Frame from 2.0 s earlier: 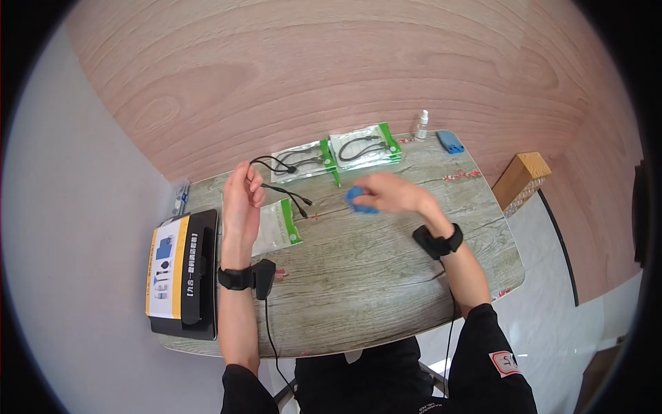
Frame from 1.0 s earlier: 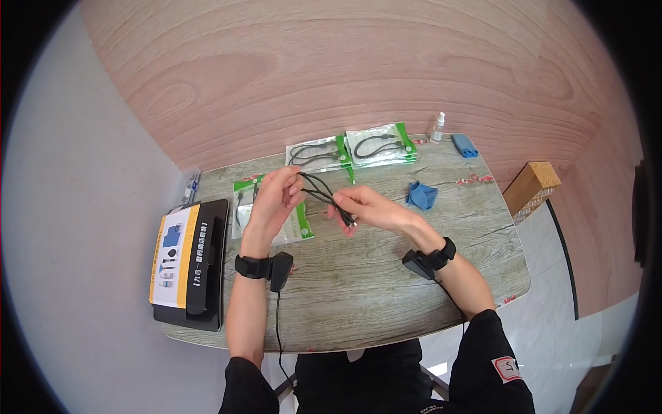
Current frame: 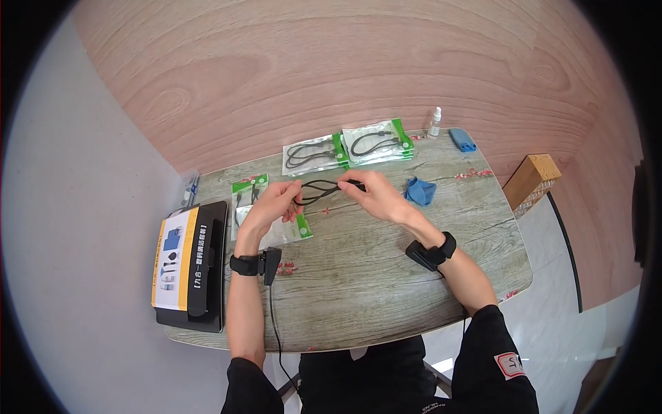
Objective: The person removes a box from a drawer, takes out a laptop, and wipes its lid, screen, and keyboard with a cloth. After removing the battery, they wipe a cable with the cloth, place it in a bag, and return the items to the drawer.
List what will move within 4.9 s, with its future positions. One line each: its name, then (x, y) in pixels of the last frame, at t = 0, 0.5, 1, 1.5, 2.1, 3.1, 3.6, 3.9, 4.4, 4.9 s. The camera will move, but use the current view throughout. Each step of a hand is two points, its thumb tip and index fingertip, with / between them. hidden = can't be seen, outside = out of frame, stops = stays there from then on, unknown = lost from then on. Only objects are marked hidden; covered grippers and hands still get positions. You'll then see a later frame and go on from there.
black USB cable: (324, 189) (331, 190) (351, 214) (351, 214) (352, 213) (354, 208) (354, 202) (355, 178) (353, 188) (343, 202)
clear bag with green top: (287, 226) (287, 226) (279, 222) (281, 221) (291, 231) (306, 231) (303, 219) (305, 204) (315, 196) (324, 197)
left hand: (300, 181)/(300, 202) (310, 196)/(308, 204) (308, 245)/(295, 201) (299, 245)/(287, 196) (317, 230)/(307, 204) (328, 258)/(320, 200) (329, 237)/(323, 186) (332, 217)/(323, 166) (342, 212)/(334, 158) (349, 215)/(346, 160)
right hand: (341, 186)/(340, 183) (348, 181)/(349, 181) (362, 201)/(365, 201) (363, 203)/(366, 201) (363, 202)/(367, 200) (365, 196)/(369, 197) (367, 190)/(371, 192) (375, 168)/(378, 175) (368, 180)/(371, 185) (354, 192)/(355, 191)

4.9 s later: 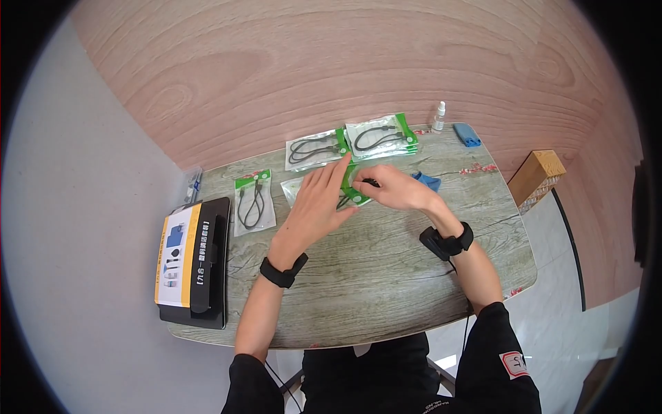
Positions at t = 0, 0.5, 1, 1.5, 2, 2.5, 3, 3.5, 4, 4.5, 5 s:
black USB cable: (346, 197) (349, 198) (346, 200) (339, 197) (337, 194) (337, 194) (337, 194) (331, 191) (296, 138) (310, 147) (305, 149)
clear bag with green top: (326, 191) (329, 192) (328, 193) (324, 191) (319, 189) (319, 190) (319, 191) (310, 187) (300, 135) (314, 144) (311, 146)
left hand: (353, 211)/(349, 155) (355, 212)/(351, 157) (353, 209)/(348, 156) (352, 204)/(339, 153) (349, 202)/(334, 153) (349, 201)/(331, 153) (348, 202)/(332, 153) (341, 201)/(321, 150) (297, 182)/(266, 165) (300, 187)/(273, 175) (301, 188)/(275, 175)
right hand: (357, 187)/(358, 186) (360, 191)/(361, 186) (356, 184)/(349, 174) (347, 185)/(344, 183) (349, 180)/(346, 167) (349, 181)/(344, 169) (345, 190)/(342, 179) (337, 186)/(338, 187) (321, 131)/(318, 138) (332, 137)/(338, 129) (320, 158)/(322, 144)

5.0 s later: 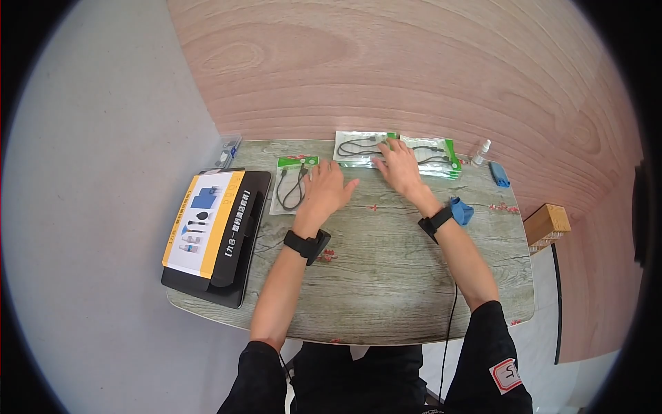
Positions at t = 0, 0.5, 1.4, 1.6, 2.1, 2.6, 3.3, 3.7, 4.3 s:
black USB cable: (290, 189) (290, 189) (306, 188) (306, 195) (333, 205) (378, 229) (379, 231) (382, 225) (359, 188)
clear bag with green top: (291, 185) (291, 185) (304, 198) (301, 198) (329, 205) (373, 219) (367, 221) (366, 216) (365, 184)
left hand: (357, 184)/(331, 164) (329, 177)/(301, 167) (339, 216)/(309, 210) (327, 210)/(294, 204) (343, 232)/(321, 203) (374, 248)/(377, 207) (397, 252)/(382, 198) (401, 240)/(390, 192) (345, 177)/(331, 168)
right hand: (378, 160)/(382, 148) (381, 176)/(383, 163) (438, 214)/(439, 200) (436, 210)/(438, 195) (442, 209)/(445, 198) (400, 223)/(400, 216) (395, 218)/(402, 222) (393, 218)/(399, 224) (409, 187)/(402, 197)

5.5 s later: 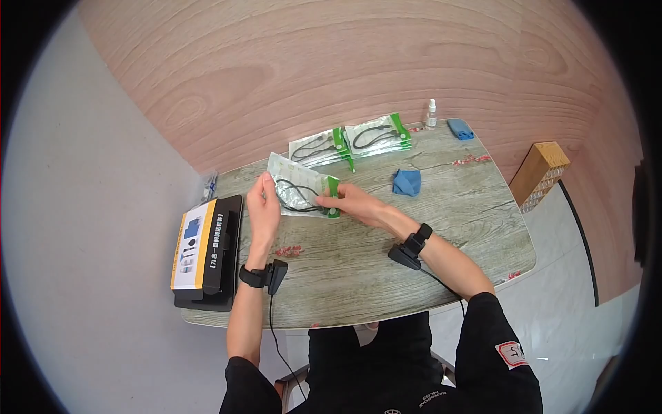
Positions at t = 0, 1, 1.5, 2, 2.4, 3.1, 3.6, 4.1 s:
black USB cable: (299, 198) (295, 202) (295, 202) (294, 194) (304, 194) (329, 209) (333, 218) (333, 218)
clear bag with green top: (303, 189) (297, 193) (294, 191) (290, 187) (285, 186) (257, 163) (299, 156) (289, 185)
left hand: (268, 175)/(276, 187) (257, 173)/(269, 185) (251, 173)/(266, 180) (247, 176)/(262, 176) (242, 176)/(255, 176) (225, 170)/(237, 169) (275, 160)/(280, 162) (269, 186)/(272, 186)
right hand: (317, 200)/(320, 206) (317, 223)/(324, 222) (320, 217)/(328, 222) (325, 199)/(331, 212) (333, 197)/(337, 211) (349, 209)/(358, 213) (354, 198)/(358, 196) (387, 175)/(395, 169)

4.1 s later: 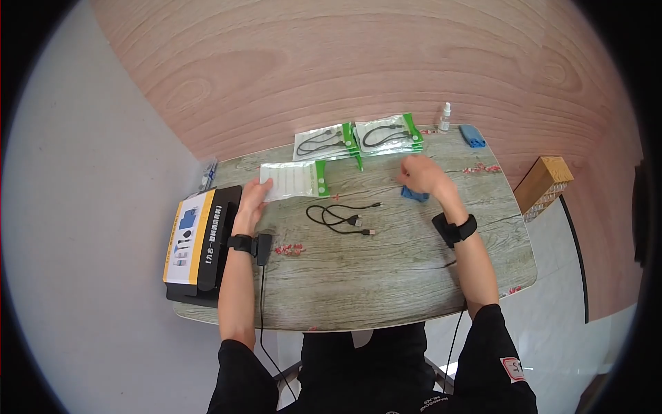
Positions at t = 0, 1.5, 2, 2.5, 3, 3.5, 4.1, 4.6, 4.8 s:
blue cleaning cloth: (415, 193) (388, 182) (356, 178) (361, 187) (369, 183) (350, 172) (340, 193) (343, 185) (339, 188)
black USB cable: (339, 218) (356, 209) (346, 197) (337, 196) (324, 192) (327, 181) (334, 165) (329, 154) (334, 150)
clear bag with green top: (294, 180) (280, 194) stops
left hand: (272, 179)/(275, 178) (343, 193)/(341, 199) (351, 174)/(350, 182) (338, 167)/(340, 173) (319, 166)/(319, 179) (330, 162)/(334, 175) (338, 155)/(340, 164) (332, 153)/(339, 158) (338, 154)/(345, 160)
right hand: (398, 177)/(406, 172) (389, 166)/(395, 158) (356, 159)/(355, 164) (346, 175)/(351, 179) (362, 171)/(368, 182) (360, 155)/(352, 166) (341, 175)/(333, 184) (354, 158)/(342, 167) (348, 169)/(338, 173)

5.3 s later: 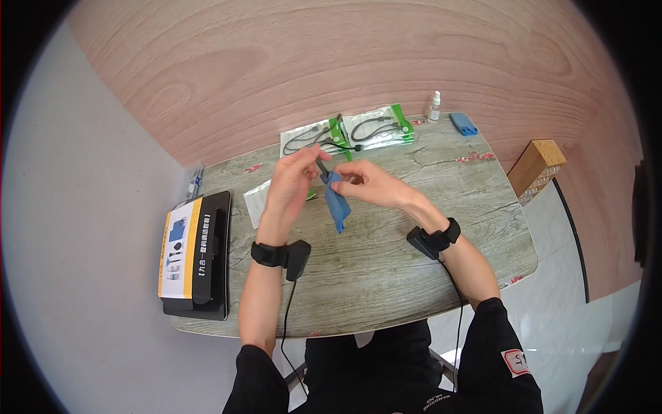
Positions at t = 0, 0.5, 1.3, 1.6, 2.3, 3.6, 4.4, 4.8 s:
blue cleaning cloth: (336, 201) (343, 191) (385, 175) stops
black USB cable: (324, 157) (305, 150) (299, 173) (311, 169) (344, 205) (345, 180) (328, 175) (325, 173)
clear bag with green top: (267, 199) (267, 199) (267, 199) (267, 199) (281, 190) (328, 175) (315, 171) (312, 172)
left hand: (313, 148)/(321, 153) (278, 145)/(285, 157) (285, 151)/(278, 168) (286, 147)/(284, 166) (304, 209)/(275, 179) (341, 198)/(332, 160) (333, 190)/(317, 162) (340, 188)/(317, 155)
right hand: (334, 187)/(334, 191) (343, 178)/(345, 182) (379, 156)/(380, 150) (336, 165)/(334, 182) (360, 186)/(366, 199) (364, 147)/(363, 169) (348, 153)/(343, 165) (340, 170)/(338, 170)

